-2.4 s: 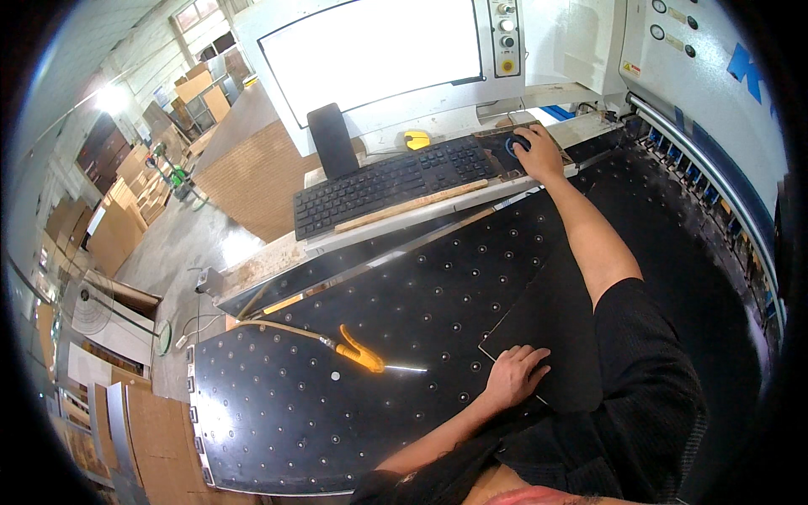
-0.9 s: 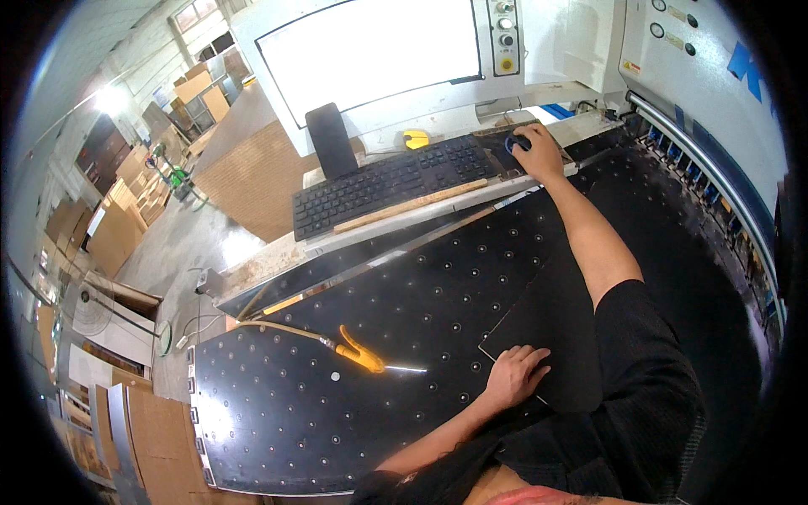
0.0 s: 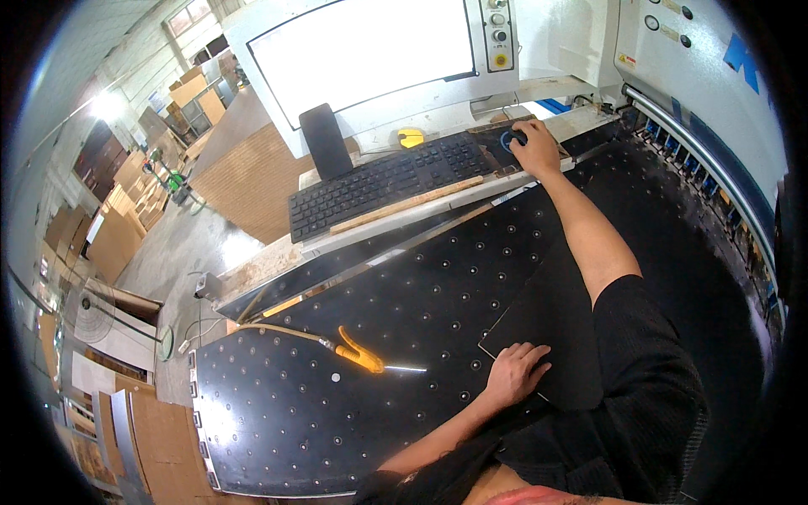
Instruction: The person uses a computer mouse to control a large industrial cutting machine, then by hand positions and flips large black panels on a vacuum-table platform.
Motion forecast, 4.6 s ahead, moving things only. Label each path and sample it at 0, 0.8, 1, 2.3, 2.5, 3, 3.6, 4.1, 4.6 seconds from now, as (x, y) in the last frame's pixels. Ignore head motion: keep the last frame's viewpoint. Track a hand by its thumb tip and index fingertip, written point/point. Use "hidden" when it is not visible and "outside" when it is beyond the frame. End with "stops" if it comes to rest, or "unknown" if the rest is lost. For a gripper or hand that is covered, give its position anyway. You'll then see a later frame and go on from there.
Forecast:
right hand: (515, 142)/(516, 128) (513, 143)/(515, 128) (511, 143)/(514, 130) (486, 144)/(478, 142) (512, 135)/(512, 123) stops

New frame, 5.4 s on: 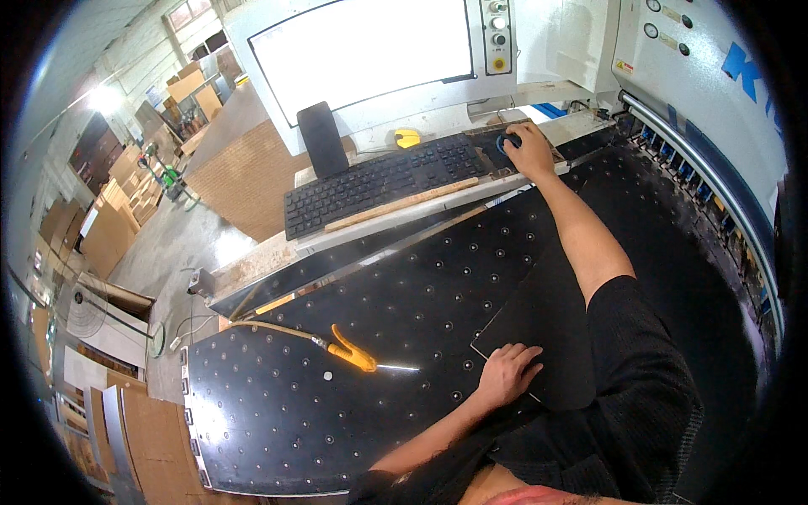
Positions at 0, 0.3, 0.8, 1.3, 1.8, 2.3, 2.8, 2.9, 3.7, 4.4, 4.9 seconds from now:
right hand: (506, 144)/(509, 132) (492, 136)/(494, 119) (463, 160)/(460, 159) (507, 145)/(507, 132) (504, 144)/(506, 130) (503, 145)/(506, 129) (502, 145)/(506, 132) (503, 145)/(507, 131) (506, 145)/(509, 131) (466, 152)/(460, 151) (483, 137)/(478, 131)

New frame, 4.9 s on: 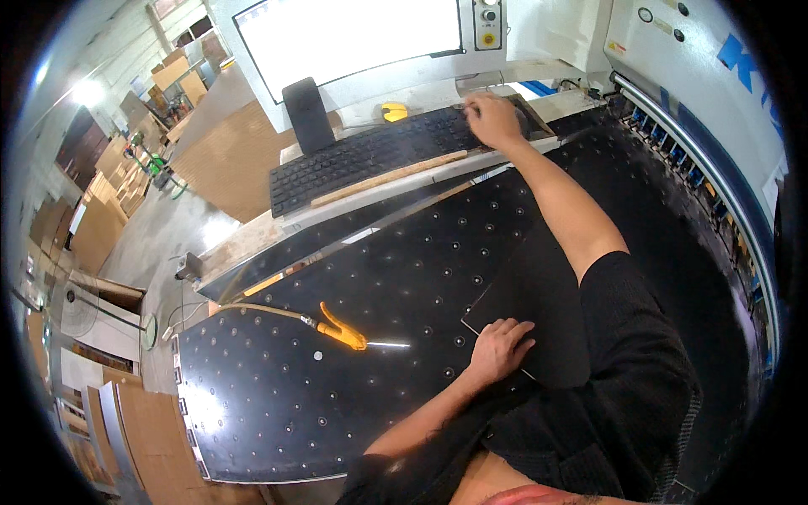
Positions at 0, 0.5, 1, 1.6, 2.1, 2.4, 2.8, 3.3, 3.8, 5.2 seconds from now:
black and blue computer mouse: (515, 120) (496, 116) (497, 117) (497, 117) (497, 116) (498, 117) (498, 116) (505, 119) (505, 119) (497, 116)
right hand: (469, 112)/(464, 105) (492, 118)/(494, 105) (494, 118)/(495, 104) (491, 119)/(494, 106) (490, 119)/(493, 105) (491, 119)/(494, 106) (493, 116)/(499, 97) (455, 122)/(447, 119) (441, 125)/(436, 127) (491, 119)/(493, 102)

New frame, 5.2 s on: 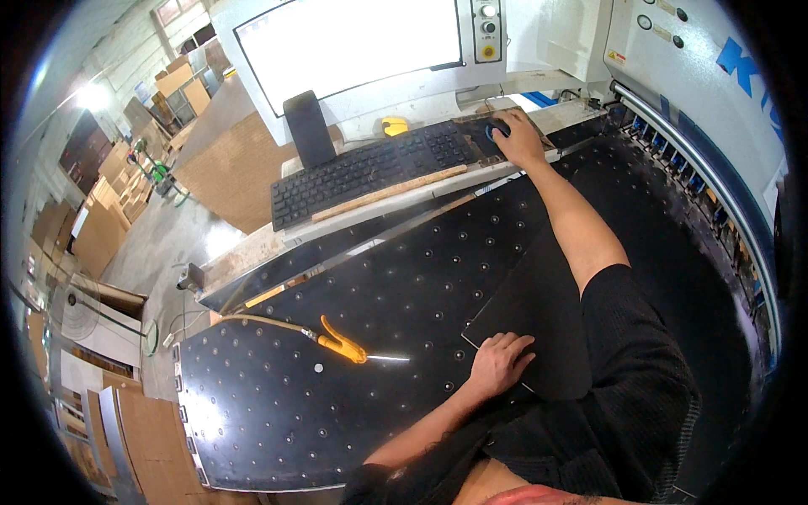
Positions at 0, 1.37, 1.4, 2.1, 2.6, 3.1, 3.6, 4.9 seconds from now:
left hand: (531, 357)/(531, 339) (523, 355)/(524, 340) (517, 354)/(518, 340) (504, 358)/(505, 350) (509, 359)/(512, 346) (529, 355)/(529, 337) stops
right hand: (494, 132)/(496, 115) (451, 131)/(451, 124) (444, 132)/(444, 122) (456, 134)/(465, 111) (456, 130)/(463, 106) (447, 126)/(439, 121) (451, 157)/(447, 156) (496, 133)/(498, 116)

